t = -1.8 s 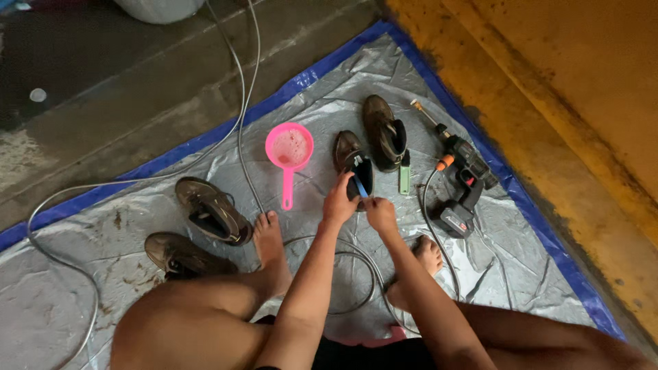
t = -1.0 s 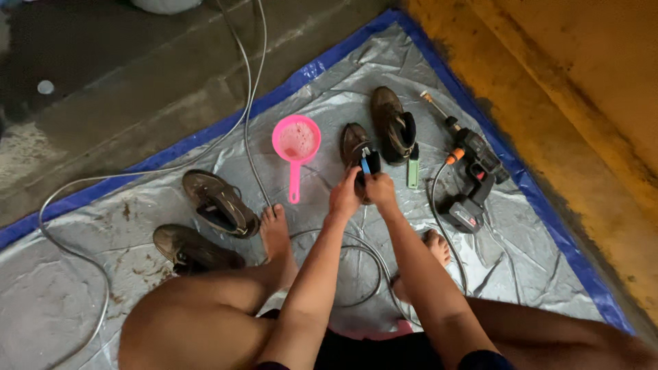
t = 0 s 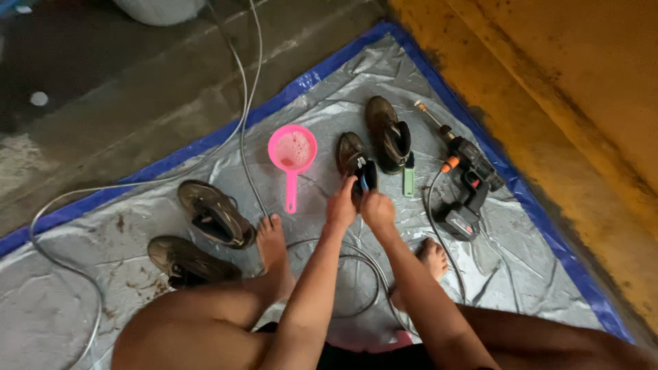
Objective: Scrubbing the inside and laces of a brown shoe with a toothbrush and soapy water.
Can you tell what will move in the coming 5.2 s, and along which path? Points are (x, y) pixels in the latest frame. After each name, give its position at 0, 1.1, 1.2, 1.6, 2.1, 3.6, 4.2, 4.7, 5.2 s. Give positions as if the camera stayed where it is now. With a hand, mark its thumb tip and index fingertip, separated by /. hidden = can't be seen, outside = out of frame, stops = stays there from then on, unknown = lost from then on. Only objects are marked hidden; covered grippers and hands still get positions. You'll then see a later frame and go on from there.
blue long-handled brush: (364, 185) (367, 189) (365, 173) (369, 193) (367, 190) (362, 176) (361, 176) (382, 188) (307, 153)
left hand: (357, 202)/(363, 173) (370, 199)/(363, 176) (364, 201)/(363, 175) (370, 203)/(362, 176) (368, 202)/(363, 178) (368, 202)/(363, 174) (368, 207)/(362, 176) (375, 198)/(360, 174) (359, 199)/(360, 193)
right hand: (365, 189)/(371, 206) (370, 193)/(369, 208) (368, 173)/(365, 186) (375, 197)/(373, 210) (372, 199)/(369, 209) (364, 177)/(365, 189) (361, 178)/(366, 189) (400, 200)/(406, 203) (310, 161)/(320, 161)

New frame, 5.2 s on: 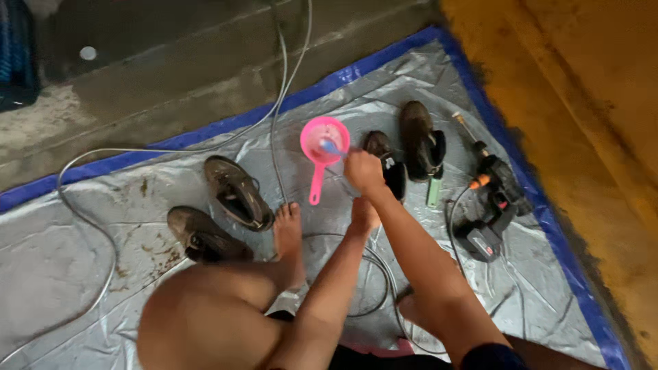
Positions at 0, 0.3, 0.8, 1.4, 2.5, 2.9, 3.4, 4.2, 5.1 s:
blue long-handled brush: (336, 151) (333, 152) (399, 180) (394, 192) (392, 190) (392, 195) (398, 194) (395, 175) (393, 192)
left hand: (380, 205)/(381, 199) (384, 201)/(381, 196) (399, 207)/(384, 172) (400, 208)/(390, 174) (393, 205)/(391, 177) (398, 204)/(391, 178) (395, 213)/(397, 174) (392, 206)/(394, 174) (394, 201)/(391, 182)
right hand: (339, 160)/(348, 161) (340, 160)/(347, 164) (424, 194)/(425, 195) (403, 203)/(411, 196) (393, 202)/(392, 197) (397, 205)/(396, 201) (398, 205)/(400, 208) (394, 177)/(399, 180) (400, 194)/(391, 202)

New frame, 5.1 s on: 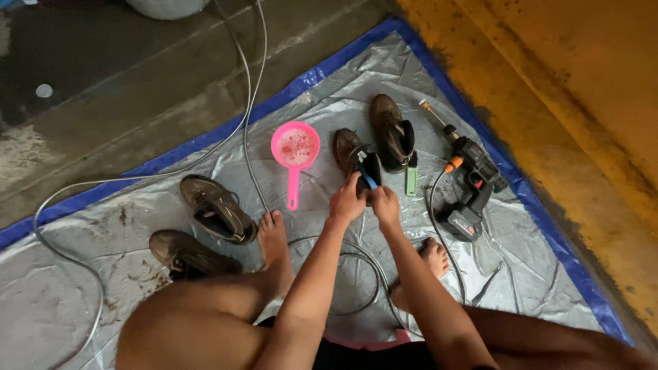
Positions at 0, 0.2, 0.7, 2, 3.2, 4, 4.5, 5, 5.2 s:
blue long-handled brush: (370, 182) (365, 168) (366, 167) (365, 173) (369, 179) stops
left hand: (372, 191)/(367, 173) (365, 183)/(364, 173) (366, 191)/(368, 170) (365, 189)/(341, 162) (357, 168)/(360, 160) (355, 169)/(360, 164) stops
right hand: (378, 183)/(371, 193) (366, 171)/(360, 173) (367, 167)/(363, 170) (364, 170)/(362, 176) (380, 185)/(377, 192) (379, 189)/(376, 196) (376, 189)/(375, 196) (374, 185)/(373, 196) (378, 191)/(374, 202)

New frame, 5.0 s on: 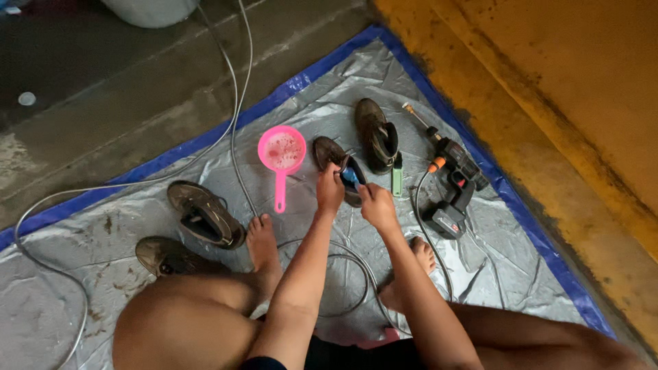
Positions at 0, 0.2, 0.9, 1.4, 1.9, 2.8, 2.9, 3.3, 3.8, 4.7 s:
left hand: (338, 173)/(344, 168) (338, 173)/(344, 167) (337, 164)/(335, 156) (331, 161)/(326, 159) (332, 161)/(330, 157) (331, 162)/(330, 158) (332, 165)/(329, 157) (333, 164)/(329, 162) (361, 195)/(343, 175) (335, 162)/(333, 163)
right hand: (359, 185)/(359, 197) (363, 192)/(360, 203) (376, 195)/(367, 199) (355, 195)/(354, 183) (357, 198)/(356, 188) (356, 187)/(354, 180) (361, 193)/(359, 186) stops

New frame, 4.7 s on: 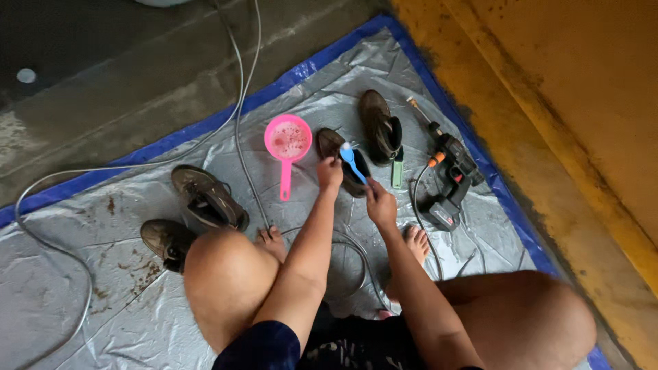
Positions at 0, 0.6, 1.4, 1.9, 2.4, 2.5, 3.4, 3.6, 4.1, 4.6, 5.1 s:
blue long-handled brush: (355, 168) (350, 158) (356, 157) (354, 164) (353, 165) (356, 163) (373, 173) (364, 165) (360, 168) (370, 175) (365, 178)
left hand: (344, 151)/(340, 151) (340, 142)/(345, 147) (336, 147)/(344, 136) (341, 152)/(340, 138) (339, 157)/(335, 139) (338, 156)/(335, 139) (339, 156)/(338, 138) (338, 156)/(337, 137) (335, 157)/(336, 138) (356, 157)/(349, 144) (348, 163)/(343, 145)
right hand: (366, 185)/(364, 176) (360, 176)/(359, 166) (366, 174)/(365, 167) (369, 182)/(368, 174) (369, 185)/(369, 177) (371, 181)/(371, 173) (394, 184)/(393, 181) (381, 183)/(380, 177) (378, 187)/(377, 181) (389, 187)/(390, 182) (385, 185)/(382, 183)

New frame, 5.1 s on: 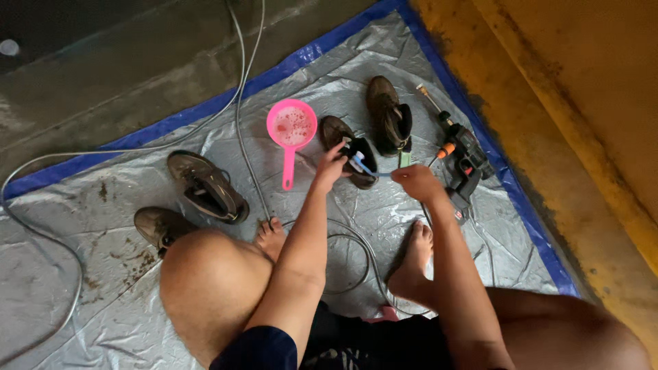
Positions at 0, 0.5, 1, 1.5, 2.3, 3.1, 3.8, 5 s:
brown lace-up shoe: (350, 152) (347, 152) (343, 153) (342, 153) (339, 148) (348, 145) (362, 142) (357, 143)
blue long-handled brush: (369, 170) (370, 161) (362, 152) (353, 145) (303, 129) (378, 145) (386, 148) (375, 145)
left hand: (352, 155)/(347, 137) (345, 142)/(344, 128) (357, 160)/(345, 136) (361, 169)/(347, 142) (350, 164)/(348, 159) (370, 175)/(355, 138) (392, 178)/(378, 134) (384, 179)/(370, 136)
right hand: (389, 176)/(386, 175) (396, 175)/(392, 174) (388, 170)/(385, 165) (381, 164)/(377, 159) (317, 136)/(319, 142) (400, 151)/(399, 146) (396, 160)/(396, 160) (385, 156)/(388, 161)

